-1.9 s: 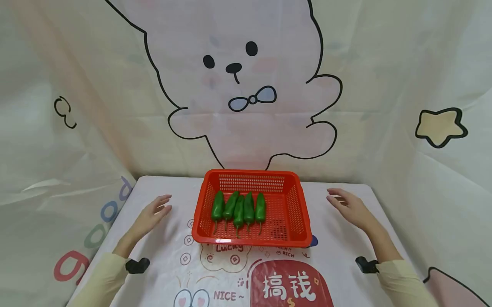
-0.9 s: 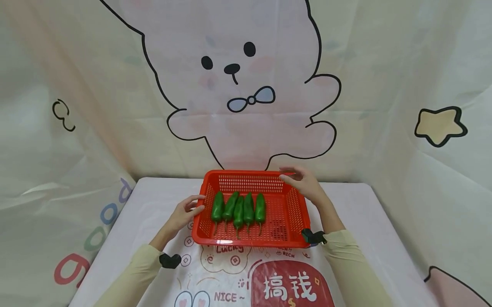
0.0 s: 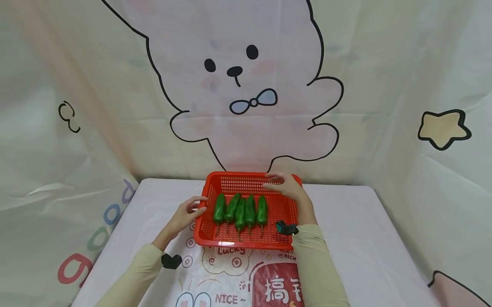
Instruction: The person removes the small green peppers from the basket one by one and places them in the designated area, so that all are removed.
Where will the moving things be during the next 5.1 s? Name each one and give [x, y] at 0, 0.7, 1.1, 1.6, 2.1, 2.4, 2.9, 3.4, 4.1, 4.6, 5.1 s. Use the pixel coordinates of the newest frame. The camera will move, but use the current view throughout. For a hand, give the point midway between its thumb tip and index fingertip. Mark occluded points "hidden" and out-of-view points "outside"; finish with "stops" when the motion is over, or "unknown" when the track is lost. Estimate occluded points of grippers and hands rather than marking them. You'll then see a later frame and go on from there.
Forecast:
small green pepper: [262, 211] [262, 211] [262, 211] [262, 212] [263, 210] [263, 209] [261, 205] [255, 198] [255, 189] [259, 188] [275, 185]
right hand: [268, 182] [267, 193] [264, 198] [261, 202] [262, 202] [262, 199] [262, 194] [259, 187] [261, 178] [263, 177] [280, 173]

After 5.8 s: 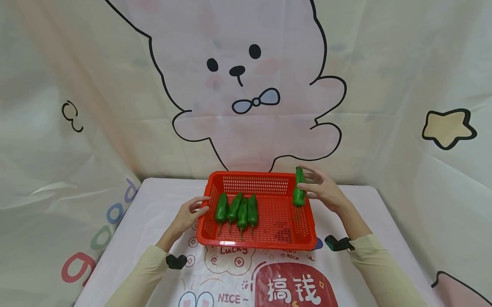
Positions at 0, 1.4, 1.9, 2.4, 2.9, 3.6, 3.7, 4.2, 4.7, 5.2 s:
small green pepper: [300, 188] [326, 204] [323, 205] [317, 205] stops
right hand: [304, 175] [331, 194] [327, 195] [321, 196] [319, 198] [324, 199] [327, 199] [334, 195] [331, 187] [320, 181]

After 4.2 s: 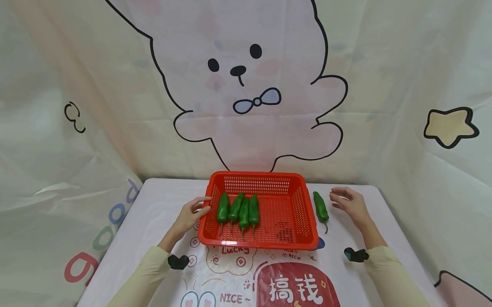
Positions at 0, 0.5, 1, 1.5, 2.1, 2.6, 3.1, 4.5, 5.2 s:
right hand: [336, 194] [333, 187] [321, 180] [305, 175] [291, 172] [277, 176] [267, 180] [256, 196] [254, 203]

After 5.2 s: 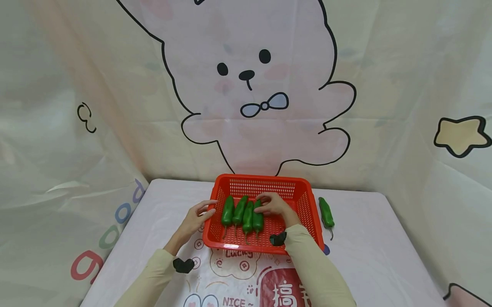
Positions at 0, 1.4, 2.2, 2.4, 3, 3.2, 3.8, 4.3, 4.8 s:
small green pepper: [258, 217] [258, 214] [258, 207] [259, 204] [263, 197] [265, 197] [274, 199] [286, 202] [302, 204]
right hand: [259, 207] [260, 202] [261, 193] [263, 191] [269, 185] [272, 183] [280, 186] [292, 188] [308, 190]

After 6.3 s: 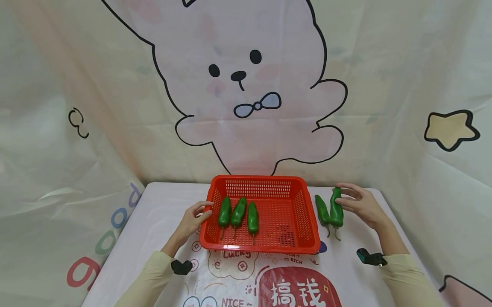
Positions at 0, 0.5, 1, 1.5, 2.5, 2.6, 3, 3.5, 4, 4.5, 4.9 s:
right hand: [341, 195] [343, 198] [343, 198] [339, 199] [339, 200] [340, 200] [350, 199] [342, 195] [329, 189] [311, 182] [296, 180]

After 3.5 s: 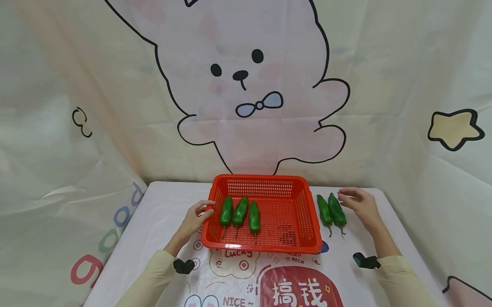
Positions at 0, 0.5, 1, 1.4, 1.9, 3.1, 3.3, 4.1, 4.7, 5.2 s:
right hand: [344, 195] [331, 188] [313, 182] [298, 179] [283, 181] [262, 195] [260, 197] [258, 204] [255, 207] [254, 209]

